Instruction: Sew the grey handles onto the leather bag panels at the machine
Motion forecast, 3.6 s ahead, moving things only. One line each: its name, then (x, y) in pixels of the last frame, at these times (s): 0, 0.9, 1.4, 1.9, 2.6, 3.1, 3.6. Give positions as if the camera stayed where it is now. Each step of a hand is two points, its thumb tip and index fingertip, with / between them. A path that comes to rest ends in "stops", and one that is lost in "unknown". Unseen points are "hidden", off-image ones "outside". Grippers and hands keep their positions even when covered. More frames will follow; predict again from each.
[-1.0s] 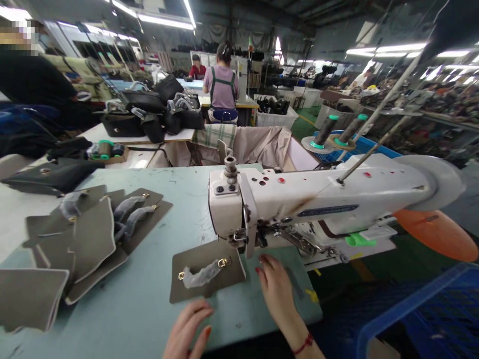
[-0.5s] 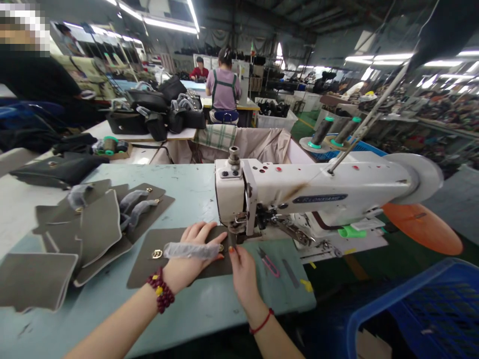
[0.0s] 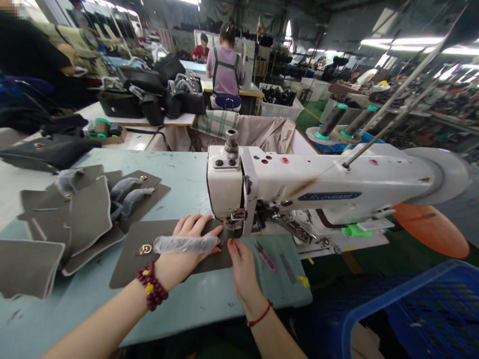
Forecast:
grey leather panel with wrapped handle: (174, 251) (182, 244) (180, 241) (181, 244) (180, 234) (190, 228) (186, 234)
right hand: (231, 241)/(222, 247) (239, 246)/(228, 248) (229, 248)/(223, 253) (230, 248)/(224, 257) (231, 235)/(223, 250) (230, 228)/(222, 242) (231, 228)/(224, 243)

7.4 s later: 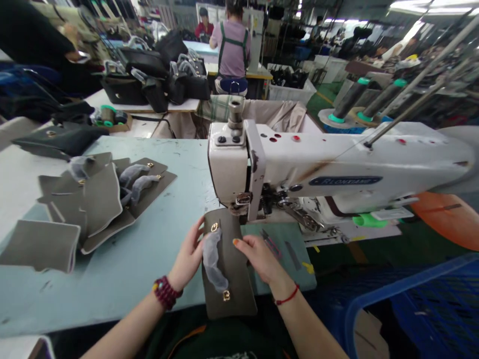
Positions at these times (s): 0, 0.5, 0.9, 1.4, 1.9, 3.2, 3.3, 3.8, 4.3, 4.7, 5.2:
grey leather panel with wrapped handle: (227, 263) (227, 276) (227, 261) (226, 242) (222, 234) (214, 217) (212, 216) (211, 212) (211, 210) (212, 214) (223, 226)
left hand: (212, 233)/(208, 216) (231, 243)/(228, 232) (232, 233)/(231, 225) (230, 218)/(229, 208) (230, 208)/(229, 198) (229, 207)/(233, 201) (229, 209)/(238, 203) (226, 208)/(227, 203) (225, 202)/(233, 194) (226, 206)/(235, 198) (227, 213)/(230, 208)
right hand: (234, 239)/(238, 251) (240, 253)/(235, 265) (238, 243)/(234, 255) (236, 227)/(235, 242) (235, 221)/(231, 234) (234, 216)/(227, 225) (235, 216)/(227, 224) (233, 216)/(225, 222) (228, 216)/(220, 224) (226, 219)/(221, 226) (235, 222)/(230, 227)

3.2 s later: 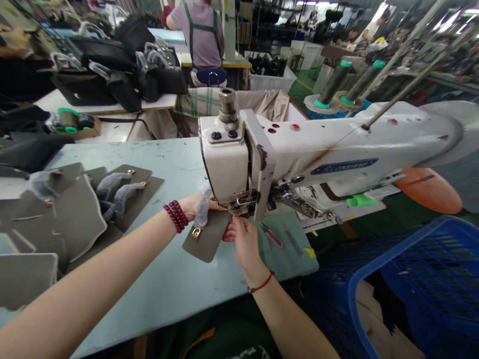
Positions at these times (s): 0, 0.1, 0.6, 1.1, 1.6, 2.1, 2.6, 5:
grey leather panel with wrapped handle: (212, 219) (210, 218) (208, 215) (208, 213) (209, 217) (223, 227) (220, 226) (219, 219)
sewing machine handwheel: (457, 132) (457, 132) (457, 132) (457, 132) (457, 132) (457, 132) (457, 132) outside
right hand: (233, 215)/(227, 226) (234, 215)/(227, 225) (232, 215)/(224, 223) (227, 216)/(219, 225) (226, 220)/(221, 227) (235, 221)/(230, 227) (232, 221)/(229, 230) outside/(460, 142)

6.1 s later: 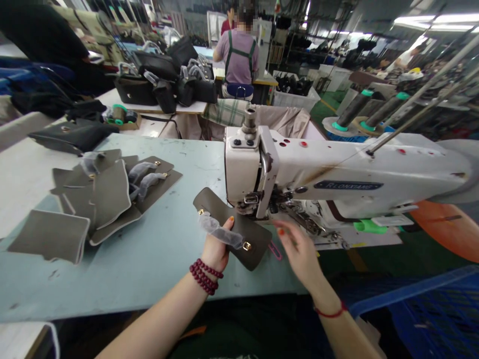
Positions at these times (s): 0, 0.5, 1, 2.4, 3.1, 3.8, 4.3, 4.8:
grey leather panel with wrapped handle: (231, 228) (230, 228) (229, 223) (225, 218) (224, 218) (220, 208) (212, 206) (209, 214)
right hand: (287, 228)/(280, 224) (248, 220)/(251, 234) (249, 217)/(246, 223) (238, 230)/(237, 243) (238, 235)/(238, 247) (237, 217)/(233, 229) (238, 223)/(235, 232) (239, 219)/(234, 234)

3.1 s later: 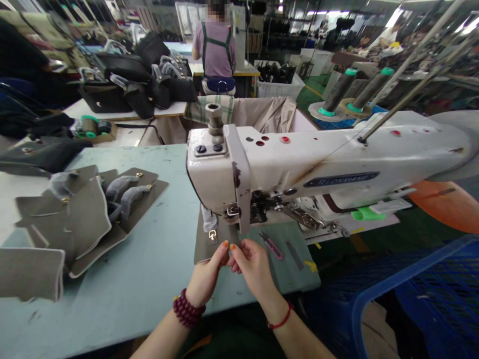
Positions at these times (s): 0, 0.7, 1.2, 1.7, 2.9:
grey leather panel with wrapped handle: (214, 227) (209, 217) (199, 215) (197, 225) (188, 244)
left hand: (225, 244)/(229, 254) (223, 226)/(223, 237) (225, 227)/(228, 235) (194, 255)/(195, 239) (222, 238)/(221, 219)
right hand: (231, 244)/(233, 257) (228, 225)/(226, 238) (230, 231)/(228, 241) (231, 227)/(228, 242) (233, 236)/(229, 246)

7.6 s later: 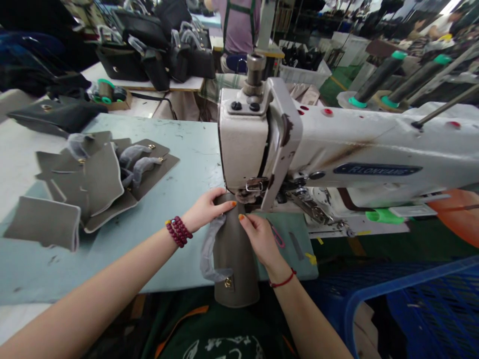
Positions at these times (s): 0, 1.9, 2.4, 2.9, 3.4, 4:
grey leather panel with wrapped handle: (234, 251) (200, 238) (193, 258) (214, 271) (221, 275) (221, 268)
left hand: (234, 202)/(234, 196) (197, 199)/(205, 201) (184, 215)/(194, 212) (225, 243)/(207, 207) (234, 251)/(217, 214) (230, 253)/(214, 216)

